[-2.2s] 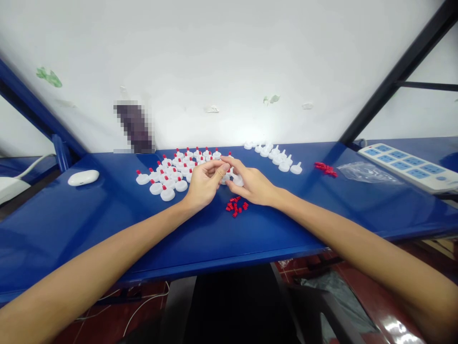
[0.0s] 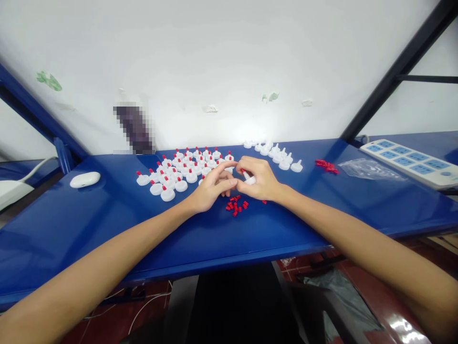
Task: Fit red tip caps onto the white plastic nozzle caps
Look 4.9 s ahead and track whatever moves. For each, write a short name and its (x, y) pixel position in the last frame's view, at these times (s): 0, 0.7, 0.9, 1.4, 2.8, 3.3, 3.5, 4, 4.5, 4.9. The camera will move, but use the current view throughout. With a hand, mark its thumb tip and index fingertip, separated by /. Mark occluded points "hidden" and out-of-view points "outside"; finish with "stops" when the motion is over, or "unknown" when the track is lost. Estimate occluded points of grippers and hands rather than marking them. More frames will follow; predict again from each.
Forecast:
white plastic nozzle cap: (250, 180) (249, 180) (252, 177) (259, 170) (240, 171) (224, 172) (207, 173) (189, 171) (192, 203) (192, 203)
red tip cap: (242, 172) (239, 175) hidden hidden hidden (231, 164) (218, 166) (198, 168) (191, 194) hidden
white plastic nozzle cap: hidden hidden hidden hidden hidden hidden hidden (279, 156) (250, 171) (249, 171)
left hand: (238, 182)/(241, 168) (251, 201)/(242, 173) (249, 196)/(241, 170) (243, 184)/(242, 170) (241, 187)/(237, 179) (233, 175)/(235, 169) (221, 165)/(224, 168) (202, 172)/(195, 175) (204, 179)/(191, 181) (212, 194)/(204, 185)
right hand: (235, 180)/(243, 180) (234, 179)/(240, 184) (242, 174)/(239, 180) (254, 163)/(246, 167) (242, 165)/(232, 162) (240, 162)/(235, 156) (266, 145)/(261, 147) (281, 153)/(277, 152) (254, 168)/(250, 171) (253, 169)/(248, 170)

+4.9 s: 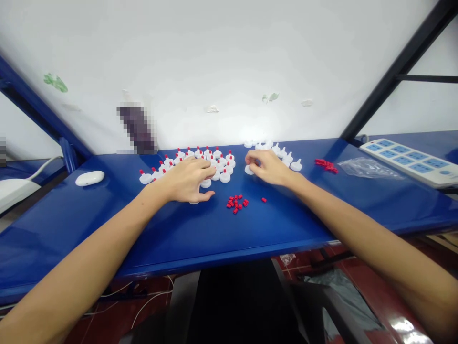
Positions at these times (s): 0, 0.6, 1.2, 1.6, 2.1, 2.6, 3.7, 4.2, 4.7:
white plastic nozzle cap: (250, 169) (229, 176) (229, 185) (227, 183) (232, 182) (232, 182) (232, 172) (258, 159) (260, 164)
red tip cap: hidden hidden hidden (238, 196) (243, 166) hidden hidden (248, 160) (250, 162)
left hand: (213, 191)/(206, 183) (234, 184)/(237, 167) (234, 190)/(240, 180) (228, 188)/(240, 180) (227, 185)/(241, 174) (227, 184)/(241, 166) (228, 184)/(235, 159) (231, 186)/(240, 177) (231, 187)/(237, 188)
right hand: (253, 167)/(249, 169) (235, 172)/(233, 170) (241, 171)/(241, 171) (240, 197)/(240, 196) (236, 171)/(234, 173) (235, 175)/(232, 175) (232, 169)/(225, 168) (256, 145)/(256, 156) (254, 161)/(250, 152)

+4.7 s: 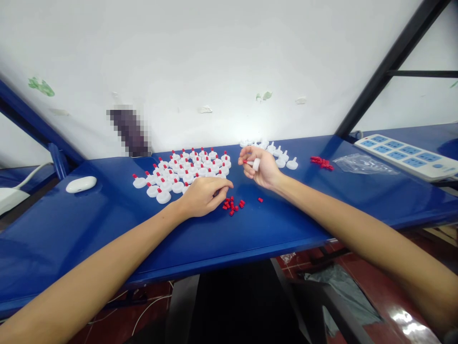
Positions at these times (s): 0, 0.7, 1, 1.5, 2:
left hand: (226, 189)/(233, 189) (225, 190)/(233, 191) (226, 190)/(234, 191) (226, 190)/(234, 191) (218, 182)/(225, 184)
right hand: (249, 161)/(245, 153) (250, 151)/(252, 154) (249, 155)/(251, 154) (245, 157)/(245, 155) (237, 173)/(231, 168)

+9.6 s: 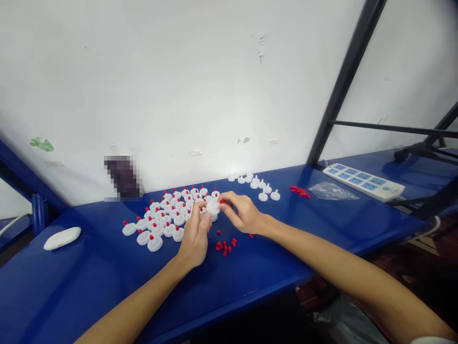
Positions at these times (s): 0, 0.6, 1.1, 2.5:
white plastic nozzle cap: (213, 206) (204, 220) (204, 218) (207, 218)
red tip cap: (222, 202) (215, 220) (215, 221) (215, 216)
left hand: (209, 212)/(212, 213) (209, 219)/(200, 233) (206, 219)/(200, 234) (207, 223)/(212, 208)
right hand: (221, 208)/(217, 205) (214, 223)/(212, 222) (213, 224)/(217, 229) (210, 222)/(219, 228)

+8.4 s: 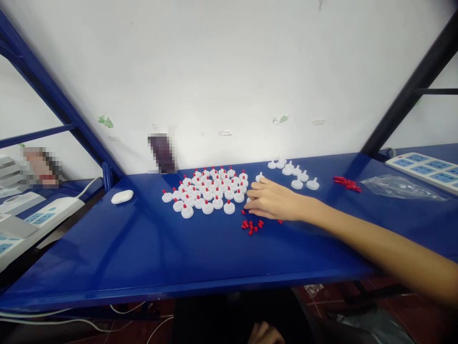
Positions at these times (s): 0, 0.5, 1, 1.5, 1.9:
red tip cap: (244, 212) (235, 212) (245, 199) (256, 187) (251, 191)
right hand: (250, 212)/(250, 209) (244, 212)/(236, 211) (246, 203)/(247, 203) (258, 191)/(256, 190) (253, 197)/(251, 196)

